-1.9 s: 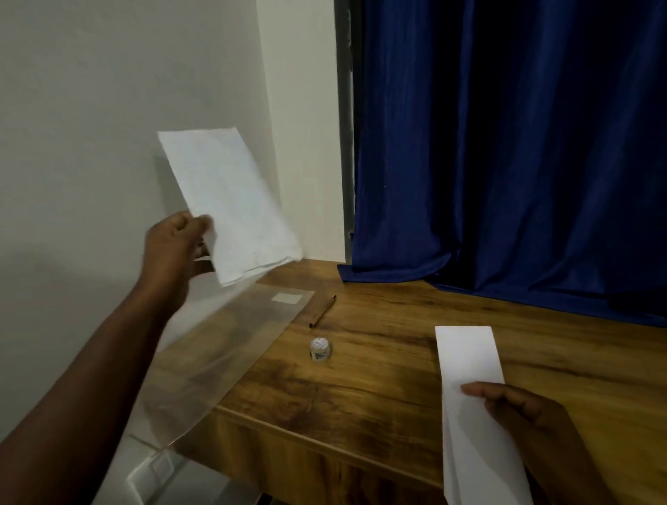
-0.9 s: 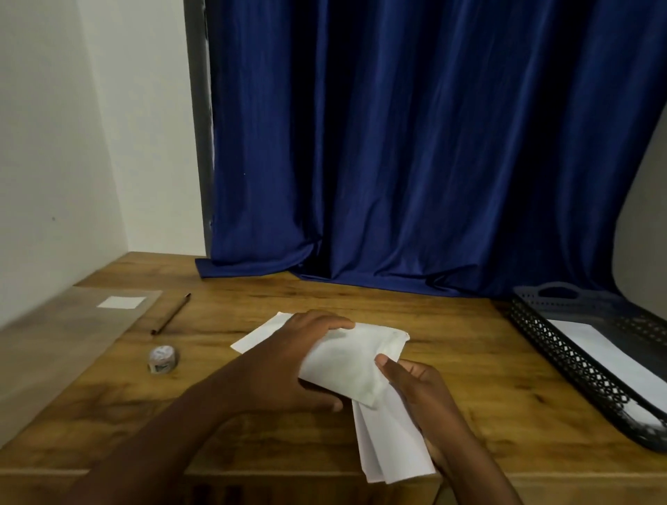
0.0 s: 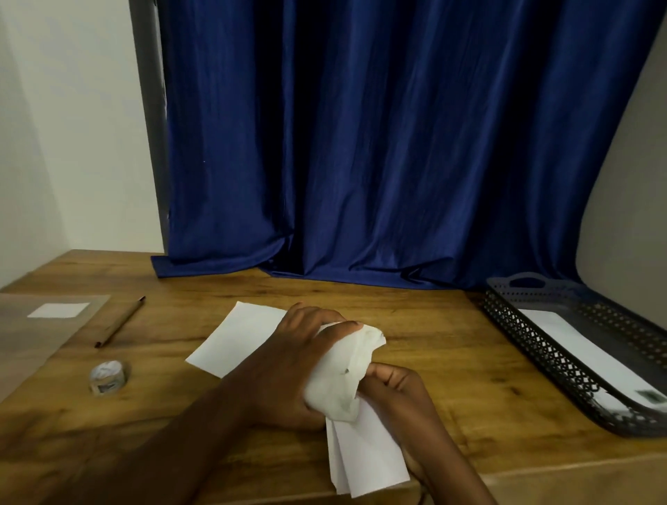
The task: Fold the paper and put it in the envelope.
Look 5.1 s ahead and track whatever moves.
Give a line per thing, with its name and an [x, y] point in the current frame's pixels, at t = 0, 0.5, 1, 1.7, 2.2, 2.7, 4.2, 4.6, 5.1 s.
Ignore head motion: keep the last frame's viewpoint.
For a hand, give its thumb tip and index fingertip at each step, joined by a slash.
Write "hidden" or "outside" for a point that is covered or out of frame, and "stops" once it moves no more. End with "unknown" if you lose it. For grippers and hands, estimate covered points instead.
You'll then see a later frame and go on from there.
white envelope: [290, 354] [289, 355] [295, 358] [270, 338] [267, 336] [282, 344] [272, 342] [266, 362] [264, 359]
folded white paper: [361, 429] [359, 431] [356, 431] [426, 388] [419, 414] [397, 407] hidden hidden hidden
left hand: [344, 422]/[360, 322] [346, 419]/[361, 321] [345, 420]/[367, 328] [336, 381]/[334, 303] [339, 382]/[333, 301] [349, 392]/[355, 321] [347, 400]/[340, 303] [313, 344]/[308, 307] [299, 353]/[297, 322]
right hand: [351, 376]/[340, 378] [348, 376]/[338, 387] [339, 378]/[350, 401] [424, 380]/[449, 314] [408, 393]/[400, 394] [358, 366]/[374, 343] [350, 355]/[340, 362] [364, 339]/[355, 318] [292, 381]/[315, 338]

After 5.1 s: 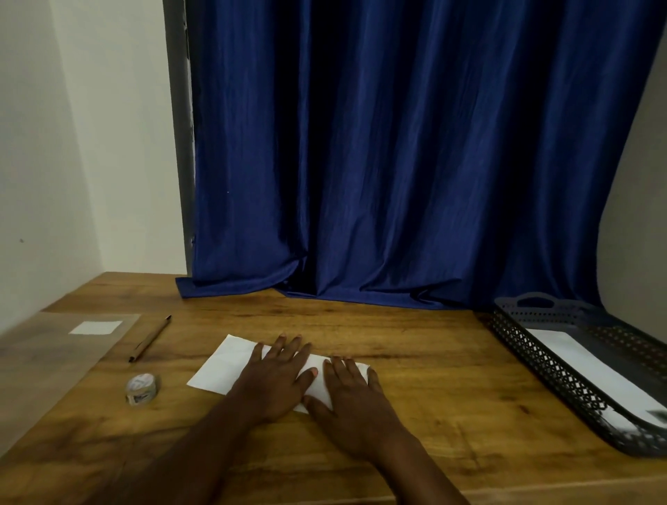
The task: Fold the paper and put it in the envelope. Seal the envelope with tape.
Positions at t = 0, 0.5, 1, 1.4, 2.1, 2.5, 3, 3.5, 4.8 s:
white envelope: [281, 375] [300, 435] [306, 457] [314, 410] [259, 431] stops
small roll of printed tape: [142, 388] [142, 388] [142, 388] [142, 388] [142, 388] [142, 388] [142, 388] [141, 389] [309, 400]
left hand: [314, 370]/[311, 340] outside/[274, 399] [196, 477]/[218, 448] [228, 412]/[210, 357] [289, 415]/[292, 362] [289, 426]/[288, 379] [262, 408]/[261, 372] [138, 414]/[158, 355] [313, 422]/[314, 381]
right hand: [308, 396]/[328, 356] [335, 471]/[345, 394] [395, 475]/[385, 453] [379, 398]/[394, 366] [301, 415]/[300, 373] [322, 432]/[334, 383] [333, 432]/[341, 384] [302, 429]/[309, 387] [330, 409]/[323, 407]

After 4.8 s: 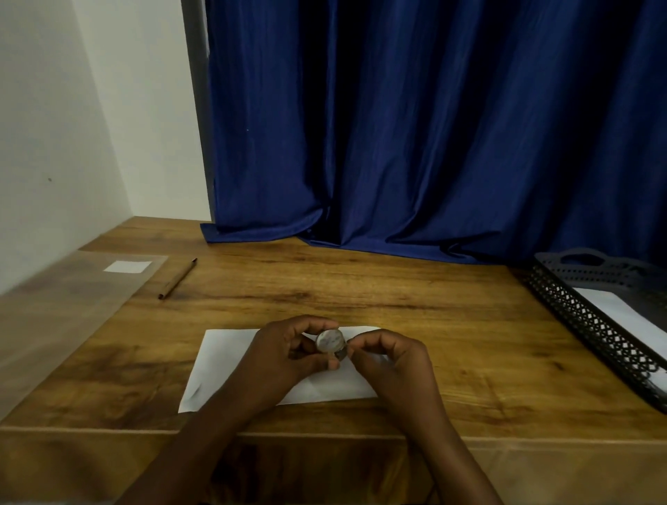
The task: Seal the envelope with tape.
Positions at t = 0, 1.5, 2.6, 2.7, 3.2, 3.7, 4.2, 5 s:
small roll of printed tape: [331, 343] [198, 311] [158, 327] stops
stamp-like piece of tape: hidden [348, 344] [364, 328] [359, 327] [342, 342] stops
left hand: [335, 363]/[337, 325] [211, 322]/[202, 291] [333, 360]/[331, 331] [332, 361]/[330, 331] [334, 362]/[334, 333] [334, 363]/[348, 342] stops
right hand: [353, 353]/[346, 350] [356, 341]/[349, 339] [370, 323]/[366, 327] [362, 320]/[360, 323] [339, 339]/[342, 335] [340, 341]/[339, 339] [335, 347]/[347, 329] [331, 340]/[350, 327]

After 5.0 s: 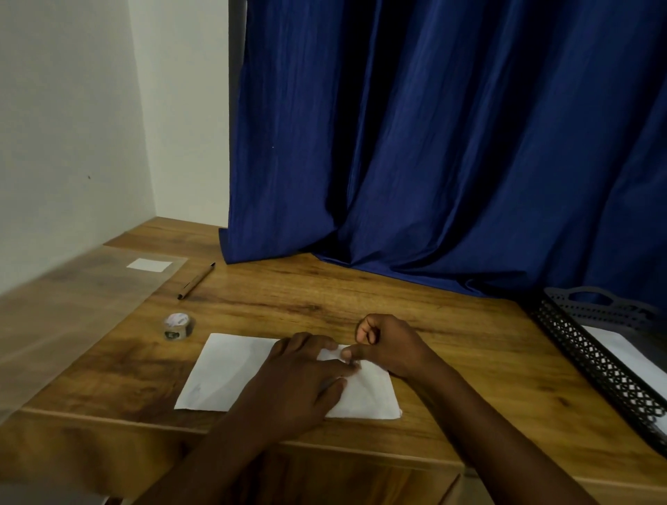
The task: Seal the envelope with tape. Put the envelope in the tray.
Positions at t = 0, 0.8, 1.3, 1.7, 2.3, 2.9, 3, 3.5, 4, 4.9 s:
white envelope: [288, 376] [288, 376] [288, 376] [303, 378] [458, 342] outside outside outside outside hidden
small roll of printed tape: [177, 326] [177, 326] [177, 326] [177, 326] [177, 326] [177, 326] [177, 326] [177, 326] [177, 326] [210, 269]
stamp-like piece of tape: [350, 360] [353, 359] [353, 359] [370, 368] [511, 357] outside outside outside hidden hidden
left hand: [345, 379]/[359, 357] [347, 380]/[350, 360] [350, 380]/[342, 330] [361, 397]/[358, 334] [387, 366]/[370, 309] [493, 423]/[465, 366] [492, 422]/[464, 365] [492, 421]/[467, 366] [332, 370]/[337, 342] [222, 272]/[218, 256]
right hand: [341, 355]/[359, 343] [358, 372]/[365, 341] [365, 371]/[374, 330] [352, 348]/[349, 342] [468, 327]/[470, 333] outside outside outside [337, 360]/[326, 340] [279, 380]/[289, 342]

